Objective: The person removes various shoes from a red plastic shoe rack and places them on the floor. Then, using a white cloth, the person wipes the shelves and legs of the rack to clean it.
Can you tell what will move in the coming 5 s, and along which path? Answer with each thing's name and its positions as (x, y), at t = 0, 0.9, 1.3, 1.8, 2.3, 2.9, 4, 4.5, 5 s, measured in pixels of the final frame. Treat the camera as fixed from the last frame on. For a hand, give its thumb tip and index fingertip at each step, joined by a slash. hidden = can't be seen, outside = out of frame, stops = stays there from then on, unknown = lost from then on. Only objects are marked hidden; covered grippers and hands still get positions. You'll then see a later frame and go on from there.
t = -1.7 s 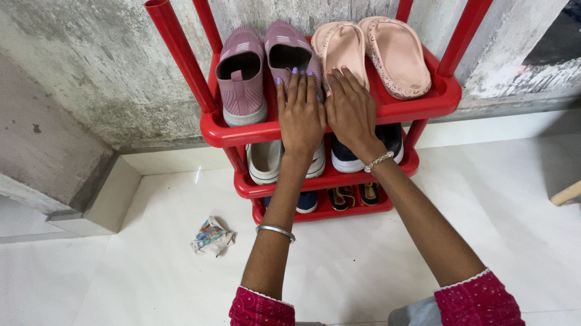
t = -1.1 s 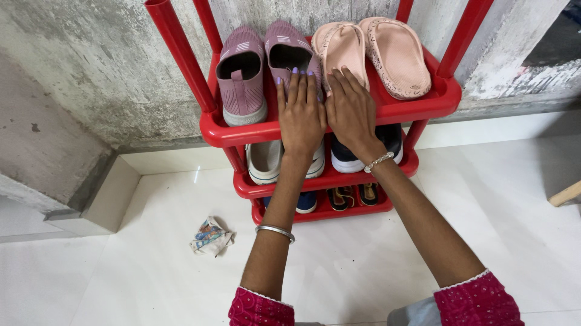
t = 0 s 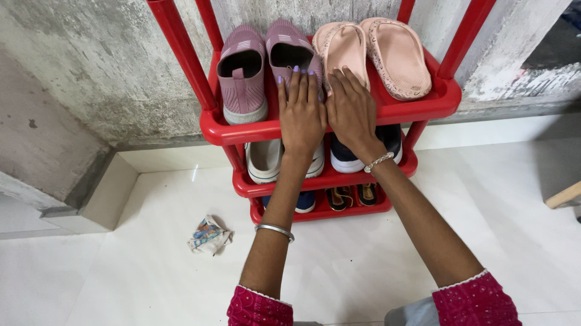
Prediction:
purple slip-on sneaker (left foot): (242, 73) (242, 73) (242, 73) (242, 73) (224, 69) (227, 40) (94, 15) (53, 97) (116, 174)
left hand: (319, 102)/(311, 75) (318, 102)/(311, 77) (311, 98)/(310, 76) (241, 87)/(238, 62) (222, 99)/(211, 72) (236, 80)/(208, 58) (114, 50)/(74, 46) (68, 115)/(76, 113) (118, 191)/(125, 185)
right hand: (332, 93)/(332, 76) (333, 93)/(332, 77) (332, 92)/(331, 69) (264, 97)/(259, 66) (230, 100)/(245, 79) (236, 97)/(260, 73) (147, 130)/(162, 99) (92, 188)/(91, 143) (136, 230)/(137, 203)

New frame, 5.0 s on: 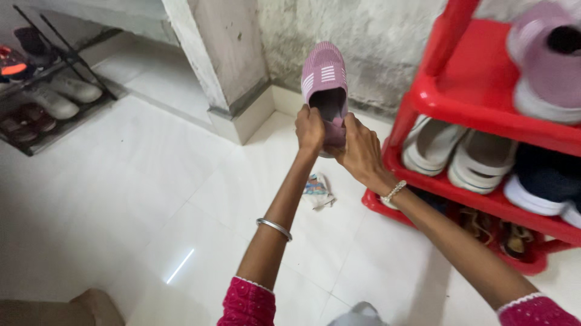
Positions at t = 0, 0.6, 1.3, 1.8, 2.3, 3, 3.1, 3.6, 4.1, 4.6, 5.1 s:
purple slip-on sneaker (left foot): (325, 92) (279, 156) (276, 185) (283, 182) stops
purple slip-on sneaker (right foot): (550, 59) (550, 59) (550, 59) (550, 59) (550, 59) outside outside outside outside (526, 93) (367, 106)
left hand: (312, 109)/(312, 107) (277, 175)/(278, 174) (271, 193)/(265, 180) (328, 131)/(327, 113) (513, 101)/(533, 74) (563, 79)/(573, 36) (566, 71)/(561, 34) outside/(551, 23) outside (525, 113)/(537, 97) (357, 123)/(365, 112)
right hand: (327, 148)/(344, 124) (293, 185)/(293, 167) (291, 208)/(291, 190) (326, 164)/(329, 134) (555, 111)/(564, 94) (560, 104)/outside (566, 102)/outside outside outside (569, 131)/(559, 115) (386, 131)/(381, 118)

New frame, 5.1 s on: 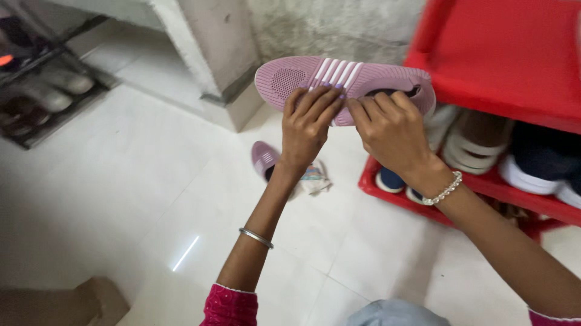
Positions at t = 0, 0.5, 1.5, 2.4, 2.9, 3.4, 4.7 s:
purple slip-on sneaker (left foot): (267, 161) (267, 161) (242, 182) (251, 181) stops
purple slip-on sneaker (right foot): (345, 89) (285, 126) (270, 167) (280, 176) stops
crumpled white printed cloth: (314, 178) (314, 178) (314, 178) (334, 190) (360, 213) stops
left hand: (332, 109)/(340, 97) (279, 142)/(284, 133) (249, 206)/(252, 200) (322, 206)/(323, 184) (353, 225)/(353, 203) (410, 163)/(419, 147) outside
right hand: (363, 117)/(356, 103) (307, 152)/(306, 148) (277, 185)/(279, 183) (330, 196)/(336, 189) (368, 209)/(369, 199) (405, 169)/(419, 154) outside

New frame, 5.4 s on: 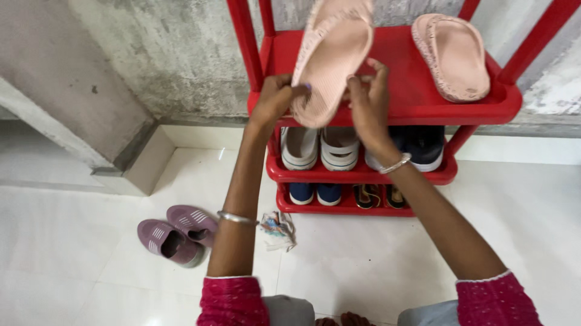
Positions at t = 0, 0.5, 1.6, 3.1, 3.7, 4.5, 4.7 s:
pink flip-flop (left foot): (331, 59) (263, 118) (149, 303) (146, 298) stops
pink flip-flop (right foot): (453, 57) (453, 57) (453, 57) (453, 57) (470, 49) (441, 78) (431, 83)
left hand: (305, 88)/(310, 84) (223, 157)/(229, 145) (151, 318)/outside (374, 133)/(376, 109) (437, 86)/(423, 77) (423, 71)/(410, 71) (416, 72)/(402, 60)
right hand: (349, 73)/(363, 57) (265, 148)/(287, 123) (183, 322)/(168, 297) (393, 122)/(390, 109) (457, 95)/(492, 72) (473, 67)/(486, 61) (458, 77)/(469, 72)

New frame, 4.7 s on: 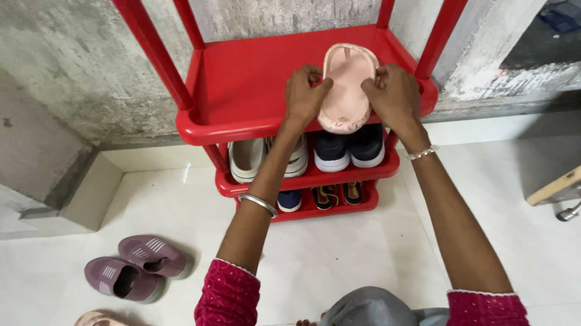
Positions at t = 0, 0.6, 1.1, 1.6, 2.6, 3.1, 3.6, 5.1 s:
pink flip-flop (right foot): (347, 88) (237, 132) (135, 224) (113, 305) outside outside stops
left hand: (330, 79)/(318, 69) (221, 132)/(208, 120) (128, 234)/(115, 230) outside/(94, 322) outside (165, 283)/(145, 277) (232, 212)/(220, 195) (236, 190)/(224, 170)
right hand: (364, 81)/(375, 76) (256, 147)/(269, 122) (165, 230)/(170, 207) (135, 294)/(124, 283) (142, 323)/(130, 304) (168, 293)/(150, 275) (234, 215)/(222, 198) (250, 208)/(252, 192)

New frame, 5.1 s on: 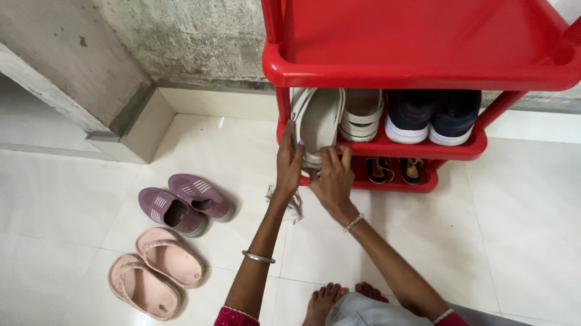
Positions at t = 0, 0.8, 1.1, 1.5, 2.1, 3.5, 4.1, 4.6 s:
white clog (left foot): (318, 122) (319, 133) (304, 154) (241, 190) (202, 236) (203, 229) stops
left hand: (301, 146)/(291, 123) (289, 178)/(285, 142) (264, 199)/(265, 166) (218, 240)/(212, 209) (205, 278)/(189, 260) (308, 171)/(308, 147) (347, 129)/(342, 115) (323, 112)/(318, 102)
right hand: (313, 167)/(320, 151) (295, 204)/(305, 191) (299, 190)/(321, 169) (245, 222)/(258, 198) (219, 250)/(220, 228) (320, 162)/(317, 144) (359, 136)/(364, 117) (348, 143)/(357, 122)

